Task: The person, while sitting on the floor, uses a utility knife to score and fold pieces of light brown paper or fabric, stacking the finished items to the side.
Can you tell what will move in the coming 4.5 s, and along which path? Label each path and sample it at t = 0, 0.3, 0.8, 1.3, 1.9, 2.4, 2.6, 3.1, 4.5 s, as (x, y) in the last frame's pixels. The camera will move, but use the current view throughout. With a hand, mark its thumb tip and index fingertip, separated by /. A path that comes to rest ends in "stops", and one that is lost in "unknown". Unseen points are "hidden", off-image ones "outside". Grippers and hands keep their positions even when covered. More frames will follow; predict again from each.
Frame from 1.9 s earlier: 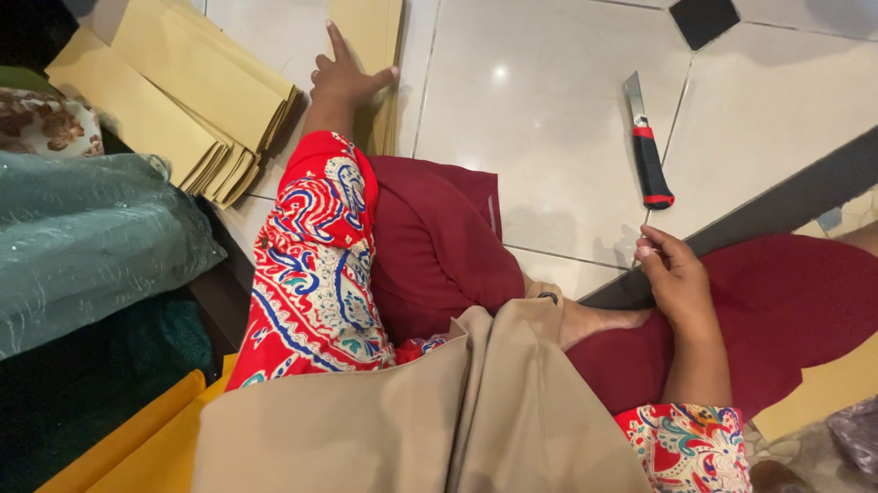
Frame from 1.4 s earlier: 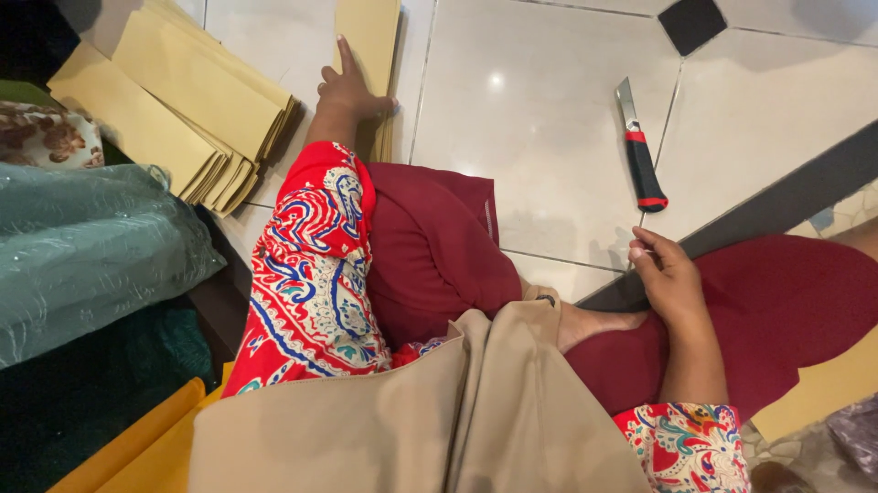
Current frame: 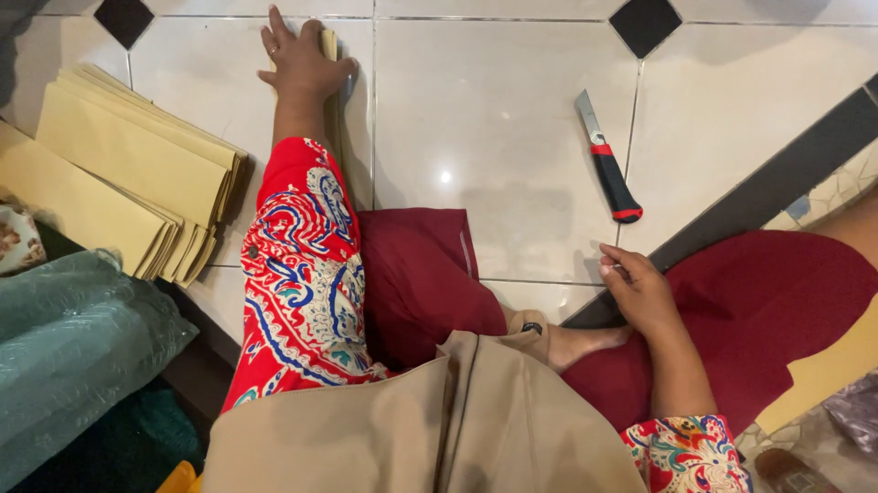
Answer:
folded light brown paper sheet: hidden hidden hidden hidden outside (767, 197) (655, 183) (580, 161) (558, 161)
folded light brown paper sheet: hidden hidden hidden hidden outside (801, 222) (673, 201) (677, 181) (792, 182)
left hand: (353, 65)/(320, 27) (344, 62)/(318, 39) (352, 41)/outside (440, 49)/outside (561, 128)/(553, 36) (629, 221)/(652, 180) (596, 184)/(618, 158) (546, 165)/(562, 167) (550, 151)/(574, 145)
right hand: (606, 269)/(602, 246) (605, 267)/(601, 243) (613, 260)/(613, 238) outside outside (778, 251)/(783, 257) (655, 242)/(654, 245) (674, 241)/(673, 239) (671, 168)/(707, 150)

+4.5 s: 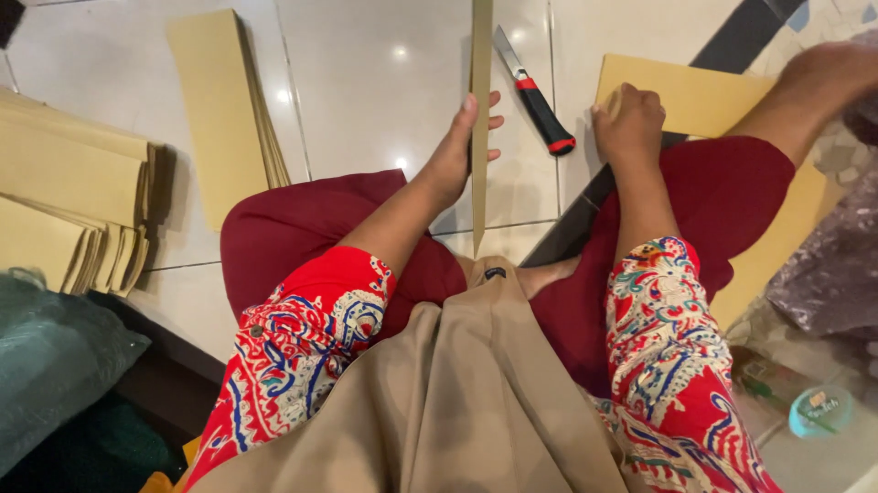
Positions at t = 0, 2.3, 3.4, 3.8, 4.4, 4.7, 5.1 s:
folded light brown paper sheet: (480, 110) (504, 106) (495, 108) (506, 104) (502, 103) (473, 94) (464, 81)
folded light brown paper sheet: (693, 100) (865, 217) (752, 257) stops
left hand: (467, 99)/(494, 95) (508, 86)/(511, 44) (503, 80)/(482, 49) (494, 76)/(476, 49) (473, 68)/(448, 50) (479, 98)/(438, 69) (487, 181)/(493, 117)
right hand: (594, 110)/(623, 87) outside (497, 158)/(505, 114) (513, 150)/(512, 118) (515, 145)/(516, 118) (496, 150)/(493, 119) (505, 126)/(498, 109)

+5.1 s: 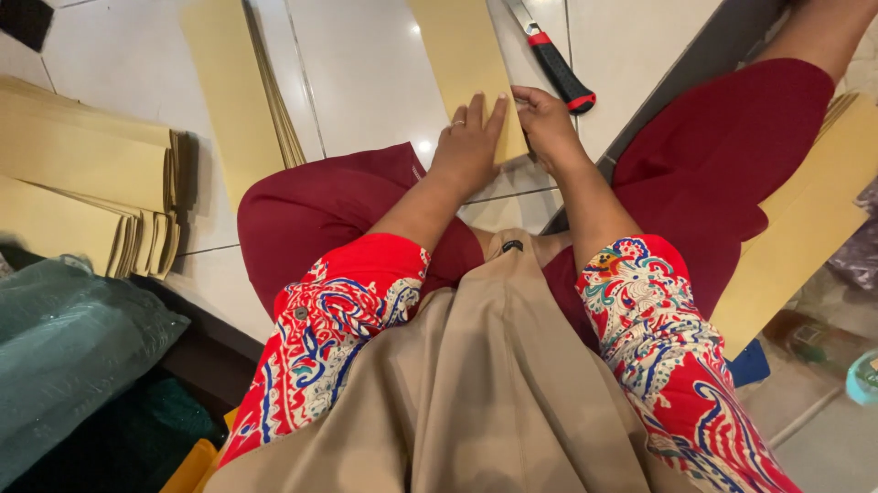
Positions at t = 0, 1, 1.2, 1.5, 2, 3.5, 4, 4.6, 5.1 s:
red and black utility knife: (545, 49) (545, 49) (545, 49) (538, 63) (545, 79) (584, 179) (568, 179) (548, 175) (542, 161)
folded light brown paper sheet: (468, 62) (466, 49) (463, 43) (454, 38) (445, 31) (443, 38) (449, 43) (449, 41) (438, 66)
left hand: (499, 167)/(501, 98) (466, 143)/(521, 97) (476, 142)/(490, 122) (481, 155)/(477, 122) (474, 144)/(473, 116) (488, 140)/(488, 114) (493, 141)/(488, 113) (495, 144)/(490, 114) (506, 131)/(506, 74)
right hand: (514, 107)/(506, 88) (514, 117)/(510, 95) (513, 115)/(513, 94) (545, 101)/(561, 65) (527, 113)/(533, 103) (582, 197)/(592, 159) (576, 200)/(581, 165) (550, 197)/(558, 162) (536, 182)/(544, 144)

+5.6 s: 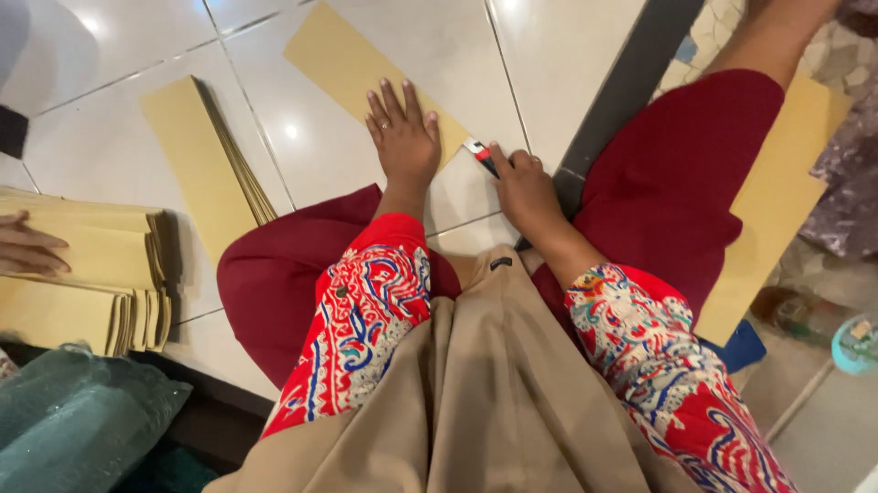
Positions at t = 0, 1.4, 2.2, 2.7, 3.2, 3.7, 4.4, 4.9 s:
red and black utility knife: (488, 160) (472, 121) (492, 126) (471, 109) (461, 106) (429, 86) (392, 56) (517, 106)
folded light brown paper sheet: (373, 88) (376, 88) (415, 112) (414, 112) (416, 123) (414, 123) (412, 133) (418, 139)
left hand: (433, 117)/(406, 84) (435, 117)/(408, 85) (432, 158)/(398, 92) (428, 153)/(397, 91) (414, 157)/(382, 84) (414, 158)/(381, 84) (409, 164)/(382, 96) (410, 164)/(383, 99)
right hand: (496, 183)/(493, 147) (496, 138)/(473, 109) (515, 147)/(498, 122) (500, 127)/(479, 103) (498, 126)/(473, 97) (470, 105)/(446, 71) (448, 74)/(431, 41) (527, 132)/(551, 86)

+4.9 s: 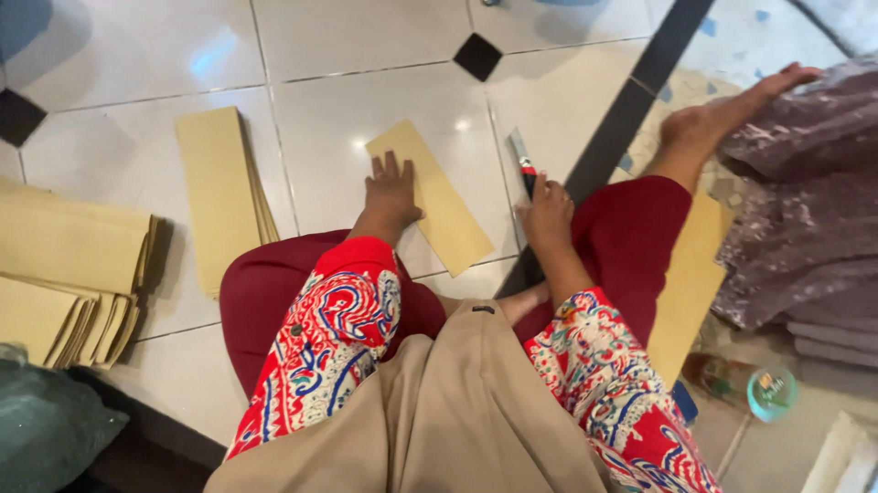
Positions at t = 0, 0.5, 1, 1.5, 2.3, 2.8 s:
folded light brown paper sheet: (431, 196) (420, 187) (422, 186) (424, 184) (454, 162) (482, 162)
left hand: (421, 215)/(406, 160) (438, 267)/(432, 234) (432, 263)/(423, 241) (455, 237)/(430, 203) (451, 178)/(452, 161) (466, 196)/(462, 160)
right hand: (518, 205)/(540, 173) (463, 225)/(473, 196) (459, 217)/(466, 204) (462, 220)/(464, 216) (472, 232)/(468, 216) (465, 224)/(477, 191)

